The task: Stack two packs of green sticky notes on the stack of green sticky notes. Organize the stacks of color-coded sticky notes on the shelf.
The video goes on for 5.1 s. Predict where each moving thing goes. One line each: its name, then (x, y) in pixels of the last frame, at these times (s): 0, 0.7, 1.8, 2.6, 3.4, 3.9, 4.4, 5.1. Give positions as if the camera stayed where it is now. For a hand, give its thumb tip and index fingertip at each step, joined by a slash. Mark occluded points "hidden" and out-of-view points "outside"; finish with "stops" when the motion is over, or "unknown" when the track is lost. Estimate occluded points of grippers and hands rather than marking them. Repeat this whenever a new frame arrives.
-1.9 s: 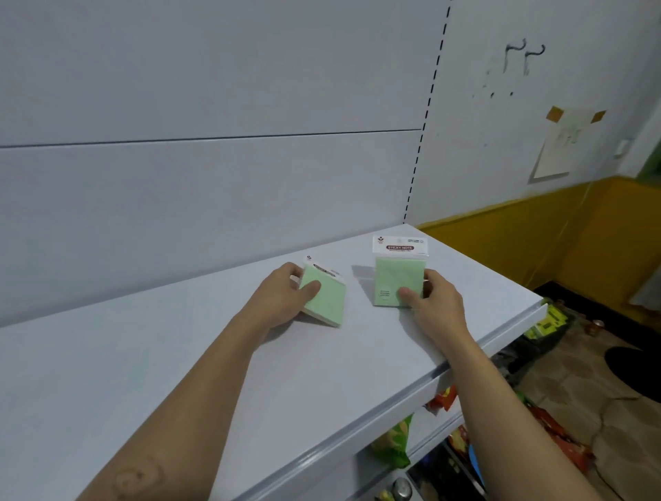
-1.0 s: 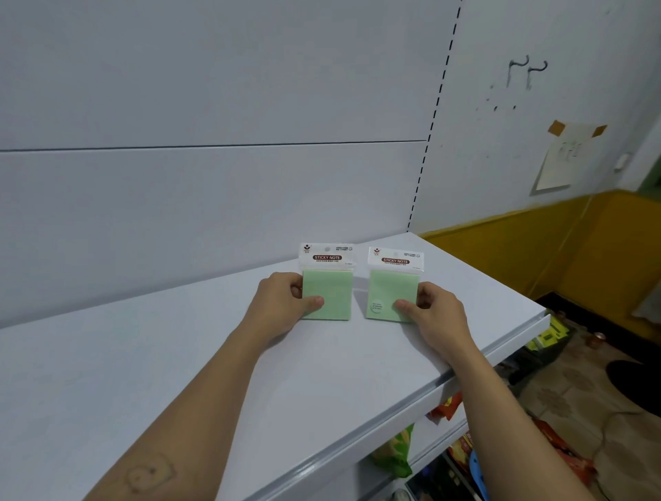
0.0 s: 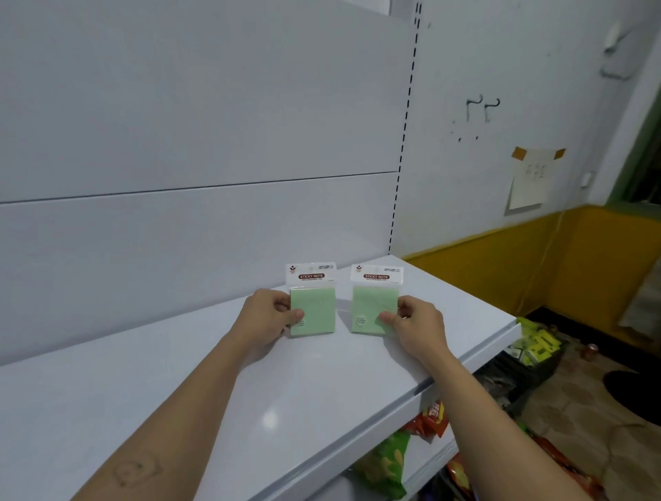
green sticky note pack: (312, 300) (295, 208) outside hidden outside outside outside outside
green sticky note pack: (375, 301) (380, 202) (44, 230) outside outside outside hidden hidden
left hand: (298, 318)/(297, 316) (280, 228)/(278, 220) outside unknown
right hand: (382, 312)/(385, 310) (386, 221)/(388, 212) (67, 254)/(66, 244) outside outside outside outside outside

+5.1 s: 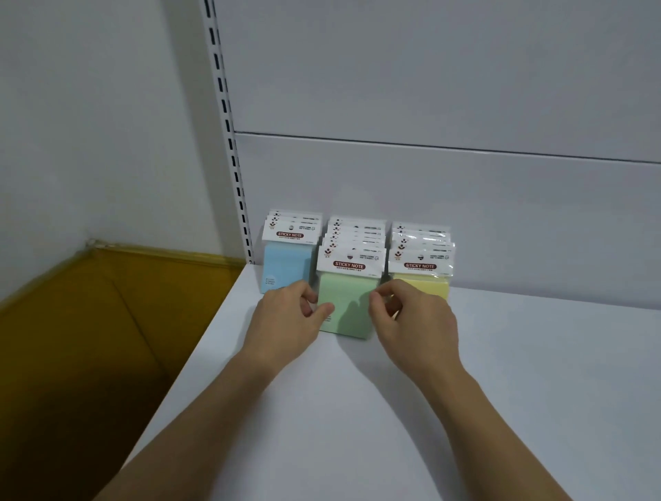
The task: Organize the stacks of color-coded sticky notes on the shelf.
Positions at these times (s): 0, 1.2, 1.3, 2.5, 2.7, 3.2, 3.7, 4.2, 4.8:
stack of blue sticky notes: (290, 254) (288, 252) (290, 251) (284, 249) (283, 249) (285, 249) (278, 246) stops
left hand: (332, 300)/(315, 300) (276, 290)/(269, 249) (276, 289)/(270, 250) (267, 275)/(266, 242) (265, 277)/(265, 240) (264, 276)/(265, 244) (247, 263)/(242, 218) (312, 294)/(302, 235) (340, 335)/(349, 268)
right hand: (375, 291)/(373, 296) (267, 288)/(313, 260) (275, 289)/(317, 261) (275, 281)/(292, 247) (276, 284)/(295, 247) (279, 285)/(298, 252) (246, 262)/(296, 210) (338, 281)/(377, 230) (327, 322)/(363, 265)

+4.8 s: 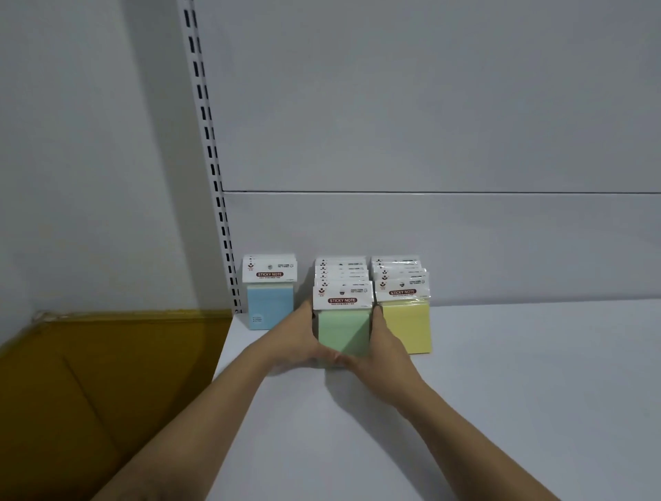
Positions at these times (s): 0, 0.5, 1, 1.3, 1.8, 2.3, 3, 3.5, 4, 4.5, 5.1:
green sticky note pack: (344, 325) (343, 323) (343, 325) (343, 324) (338, 319) stops
left hand: (349, 366)/(342, 303) (340, 362)/(346, 302) (338, 360)/(347, 303) (340, 361)/(345, 300) (335, 352)/(335, 290) (331, 358)/(327, 294) (332, 356)/(331, 295) (333, 351)/(331, 295) (332, 347)/(328, 296) (330, 344)/(326, 302) (335, 341)/(319, 291)
right hand: (334, 357)/(357, 298) (340, 349)/(352, 298) (337, 349)/(347, 303) (340, 347)/(349, 302) (337, 340)/(344, 301) (334, 347)/(344, 302) (330, 318)/(333, 290) (330, 342)/(332, 297) (330, 338)/(333, 300) (326, 336)/(336, 301) (333, 339)/(344, 304)

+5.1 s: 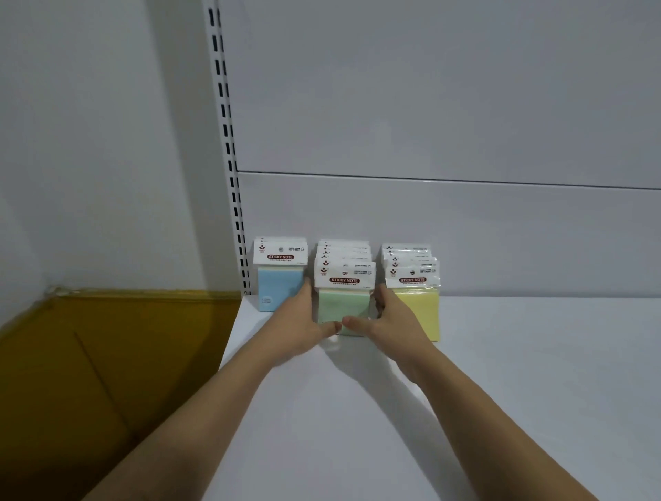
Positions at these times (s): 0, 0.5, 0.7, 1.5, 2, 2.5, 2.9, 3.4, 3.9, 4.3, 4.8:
left hand: (344, 325)/(329, 275) (353, 293)/(319, 236) (399, 301)/(379, 244) (424, 339)/(393, 295) (420, 333)/(396, 289) (422, 324)/(393, 287) (425, 329)/(393, 287) (438, 326)/(397, 280) (424, 323)/(399, 285) (429, 330)/(396, 284) (431, 332)/(397, 288)
right hand: (342, 322)/(354, 289) (411, 299)/(429, 252) (429, 298)/(439, 254) (426, 323)/(416, 287) (420, 319)/(412, 285) (416, 314)/(415, 283) (411, 317)/(412, 277) (417, 308)/(416, 278) (417, 306)/(415, 278) (418, 307)/(416, 279) (418, 315)/(416, 279)

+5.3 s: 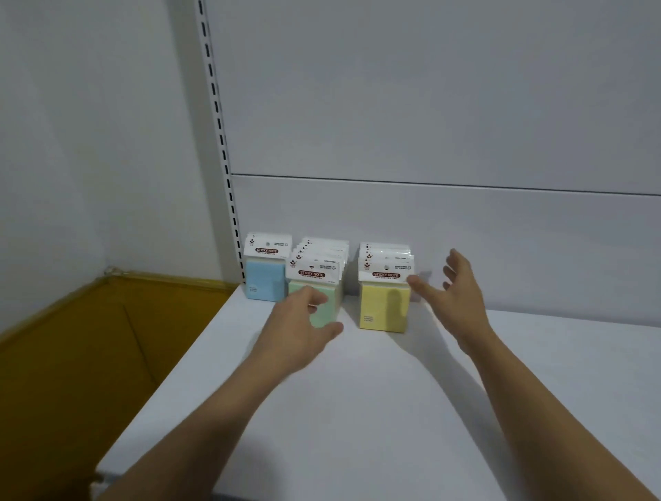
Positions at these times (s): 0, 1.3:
left hand: (342, 325)/(326, 299) (291, 304)/(282, 285)
right hand: (407, 276)/(448, 251) (320, 308)/(329, 299)

